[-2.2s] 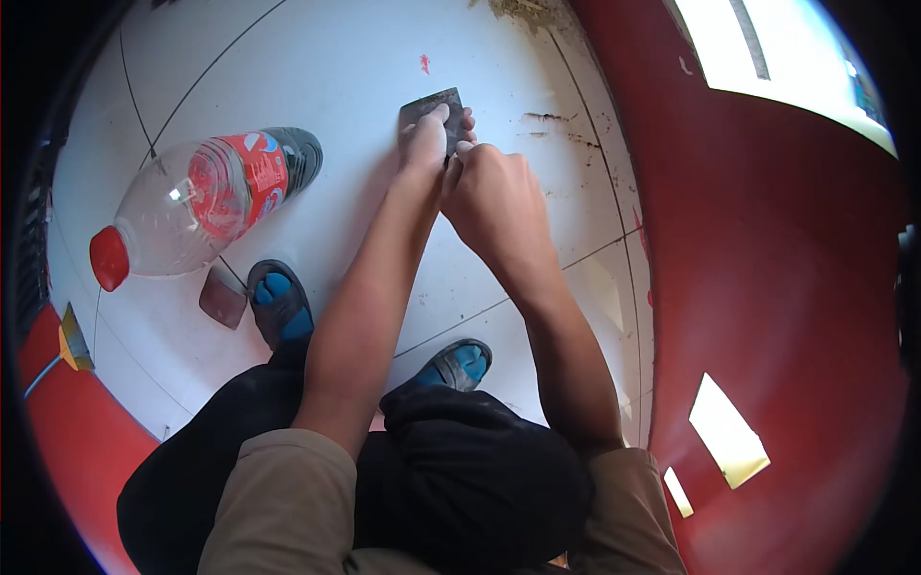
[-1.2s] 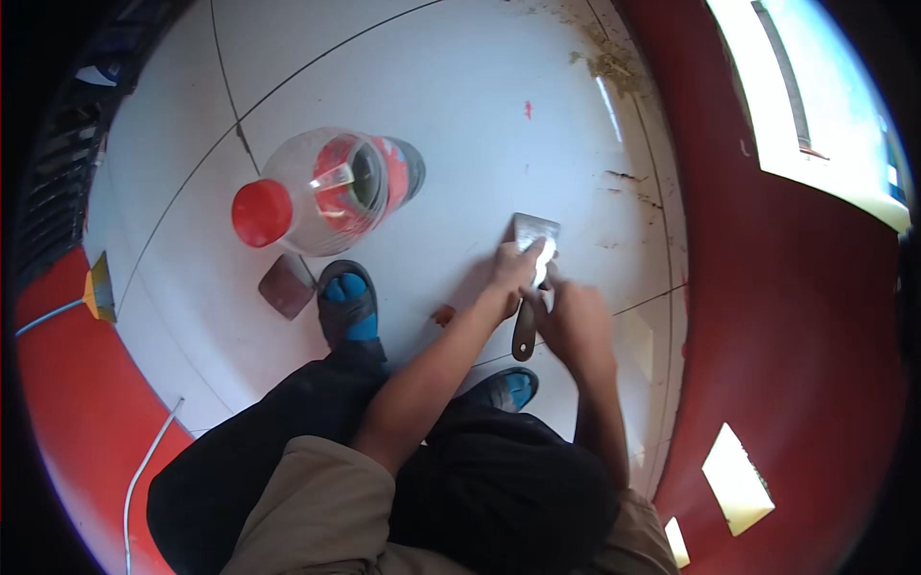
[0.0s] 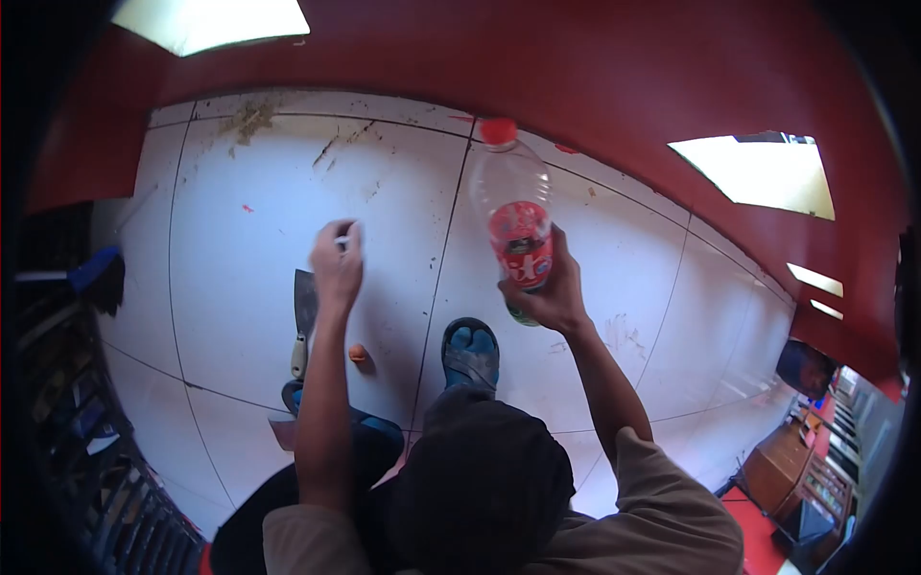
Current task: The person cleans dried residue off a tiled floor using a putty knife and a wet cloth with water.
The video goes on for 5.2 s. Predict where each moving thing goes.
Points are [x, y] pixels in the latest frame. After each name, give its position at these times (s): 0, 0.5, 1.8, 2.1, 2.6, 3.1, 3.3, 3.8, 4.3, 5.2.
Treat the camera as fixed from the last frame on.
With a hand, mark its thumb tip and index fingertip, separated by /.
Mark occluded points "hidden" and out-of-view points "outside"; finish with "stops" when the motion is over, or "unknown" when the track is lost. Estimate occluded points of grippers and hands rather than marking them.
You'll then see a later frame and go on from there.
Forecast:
plastic bottle with red cap and label: [520, 230] [570, 256] [578, 248] [576, 245] [547, 234] [520, 224] [514, 222] [487, 234] [361, 270] [339, 259]
left hand: [356, 226]/[351, 222] [586, 237]/[576, 233] [598, 219]/[585, 231] [592, 212]/[585, 222] [558, 201]/[553, 211] [521, 189]/[523, 196] [513, 188]/[518, 197] [490, 217]/[477, 202] [347, 261]/[348, 245] [315, 244]/[329, 233]
right hand: [509, 287]/[536, 221] [554, 287]/[577, 262] [564, 269]/[574, 249] [560, 267]/[573, 247] [536, 261]/[553, 238] [509, 255]/[527, 226] [508, 251]/[520, 220] [485, 277]/[497, 230] [392, 304]/[377, 248] [363, 286]/[352, 235]

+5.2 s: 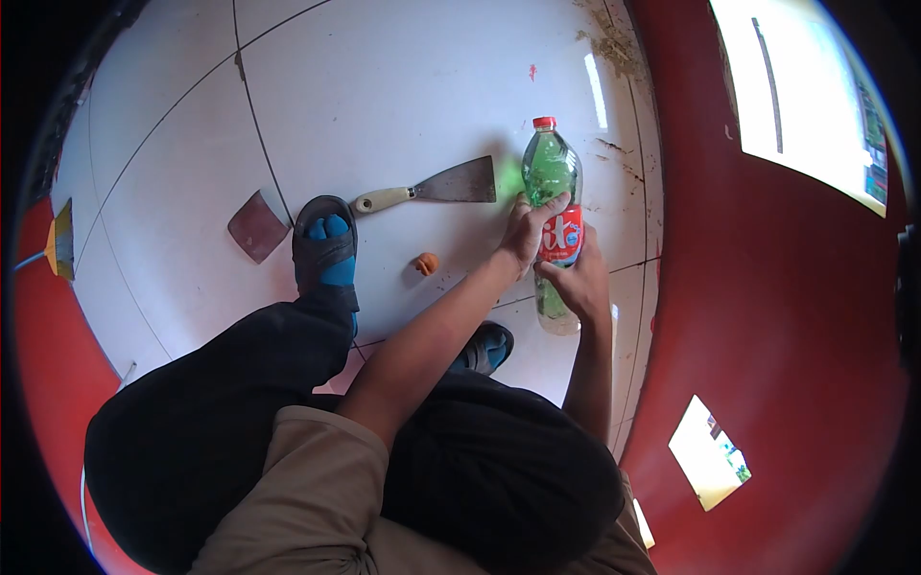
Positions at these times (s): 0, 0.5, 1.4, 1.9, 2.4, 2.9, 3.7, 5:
metal putty knife with pale handle: [429, 188] [429, 188] [429, 188] [446, 178] [519, 220] [527, 163] [540, 176] [539, 129]
plastic bottle with red cap and label: [555, 226] [573, 187] [435, 103] [388, 76] [370, 70] stops
left hand: [563, 196]/[563, 196] [578, 147]/[581, 152] [476, 130]/[406, 60] [433, 79]/[354, 28] [453, 180]/[444, 196] [535, 149]/[557, 169] [542, 153]/[567, 174] [538, 110]/[554, 121]
right hand: [543, 264]/[573, 223] [565, 225]/[589, 192] [498, 210]/[558, 163] [416, 240]/[435, 225] [524, 265]/[535, 240] [538, 215]/[543, 188] [553, 195]/[554, 169] [568, 128]/[563, 140]

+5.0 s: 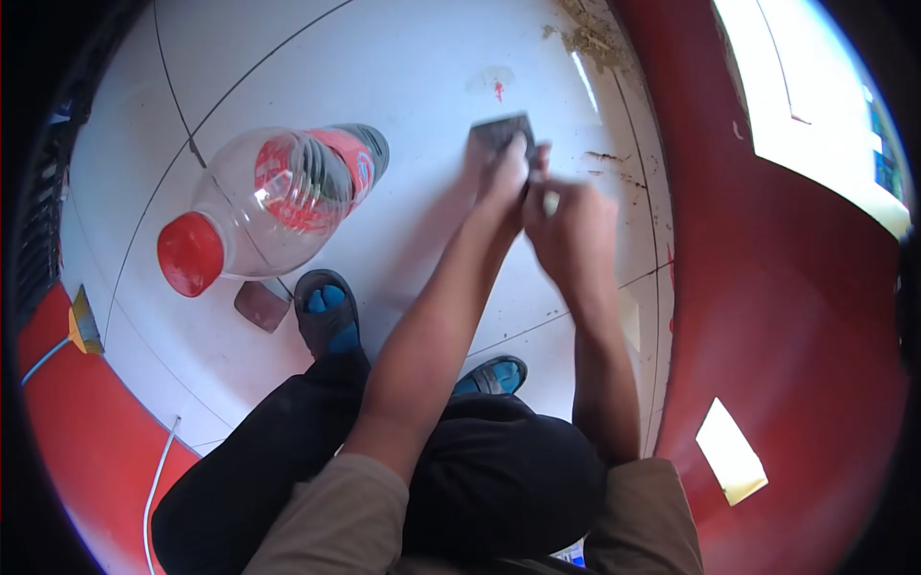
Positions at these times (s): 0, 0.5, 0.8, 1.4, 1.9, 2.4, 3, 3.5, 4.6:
metal putty knife with pale handle: [518, 158] [533, 143] [531, 121] [512, 116] [522, 202] [529, 154] [518, 203] [521, 168] [584, 239]
left hand: [513, 133]/[535, 141] [538, 124]/[551, 130] [533, 101]/[555, 112] [503, 101]/[533, 109] [522, 173]/[535, 179] [525, 131]/[544, 148] [517, 175]/[520, 173] [514, 143]/[527, 158] [575, 211]/[585, 231]
right hand: [539, 177]/[537, 187] [547, 163]/[552, 163] [547, 139]/[551, 144] [533, 147]/[533, 146] [530, 229]/[529, 229] [540, 191]/[539, 199] [530, 242]/[533, 247] [532, 224]/[534, 227] [584, 279]/[586, 276]

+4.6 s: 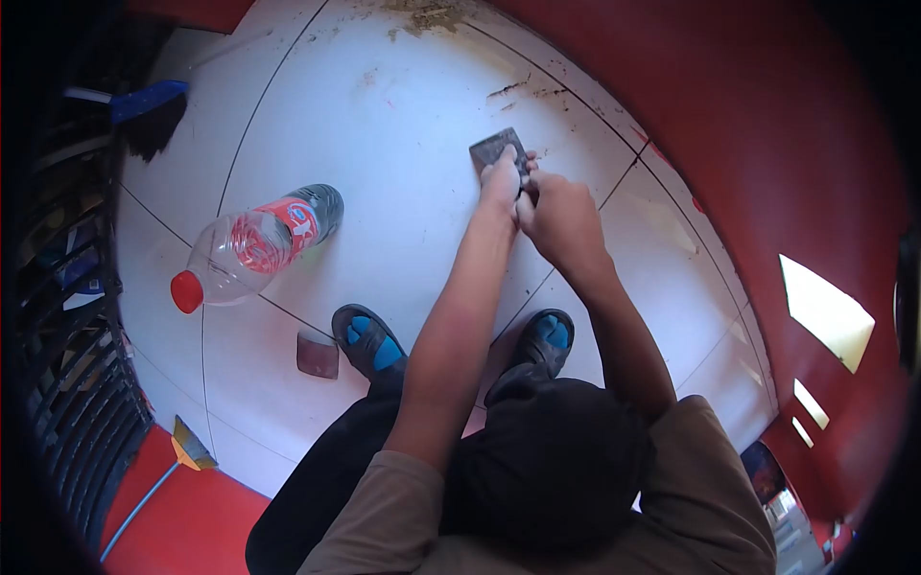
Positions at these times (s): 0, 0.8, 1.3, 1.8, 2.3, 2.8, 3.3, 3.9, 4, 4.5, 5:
metal putty knife with pale handle: [511, 164] [599, 230] [641, 265] [702, 246] [708, 250] [709, 253] [715, 251] [716, 255] [713, 249] [696, 227] [694, 220]
left hand: [510, 149]/[531, 160] [595, 212]/[607, 229] [637, 248]/[644, 265] [644, 304]/[627, 312] [585, 357]/[586, 352] [645, 321]/[636, 323] [591, 337]/[587, 333] [591, 333]/[586, 330] stops
right hand: [527, 196]/[534, 194] [613, 272]/[610, 265] [653, 297]/[648, 293] [704, 265]/[700, 266] [712, 265]/[706, 265] [715, 276]/[715, 276] [724, 275]/[728, 274] [727, 278]/[729, 275] [724, 272]/[727, 270] [710, 252]/[711, 249] [701, 233]/[703, 235]

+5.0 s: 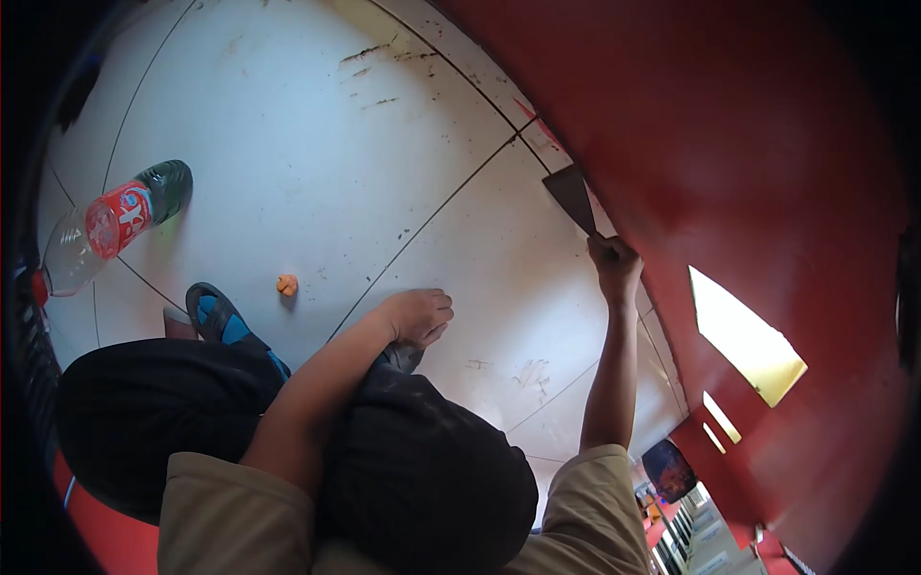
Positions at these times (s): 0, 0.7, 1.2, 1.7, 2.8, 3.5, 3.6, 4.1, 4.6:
metal putty knife with pale handle: [583, 213] [578, 199] [531, 153] [548, 187] [369, 302] [325, 324] [288, 295] [305, 256] [362, 270]
reddish-brown sandpaper square: [178, 325] [178, 325] [178, 325] [178, 325] [178, 325] [178, 325] [178, 325] [146, 339] [149, 332]
left hand: [442, 323]/[437, 319] [443, 326]/[437, 324] [443, 324]/[438, 321] [441, 327]/[437, 323] [264, 295]/[269, 288] [166, 324]/[160, 296] [166, 340]/[158, 313] [154, 362]/[144, 337] [191, 380]/[189, 362]
right hand: [590, 229]/[593, 231] [591, 227]/[596, 226] [553, 186]/[558, 188] [559, 211]/[565, 219] [390, 333]/[392, 325] [354, 352]/[360, 348] [309, 317]/[322, 317] [321, 278]/[329, 280] [375, 292]/[385, 291]

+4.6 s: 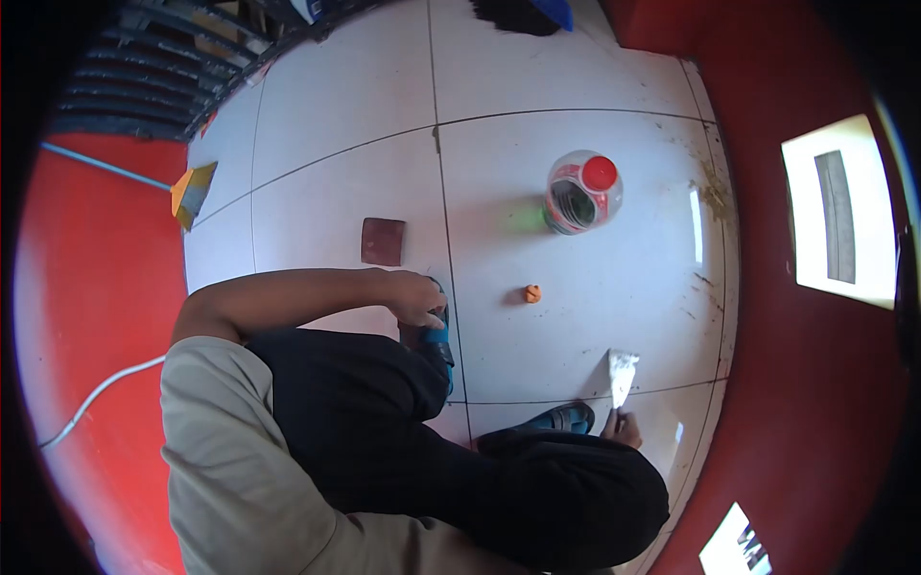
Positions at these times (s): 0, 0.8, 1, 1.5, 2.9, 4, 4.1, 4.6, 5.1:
metal putty knife with pale handle: [619, 391] [716, 362] [706, 387] [718, 394] [720, 396] [681, 458] [665, 471] [661, 483] [623, 413]
left hand: [439, 329]/[435, 312] [427, 318]/[422, 307] [441, 312]/[435, 302] [459, 324]/[450, 315] [460, 332]/[452, 324] [423, 316]/[430, 297] [427, 321]/[435, 299] [425, 320]/[435, 297] [527, 305]/[542, 305]
right hand: [618, 409]/[619, 412] [708, 372]/[705, 377] [704, 395]/[701, 400] [714, 404]/[708, 409] [716, 403]/[710, 407] [676, 467]/[669, 470] [657, 479]/[650, 482] [652, 490]/[645, 494] [609, 432]/[612, 433]

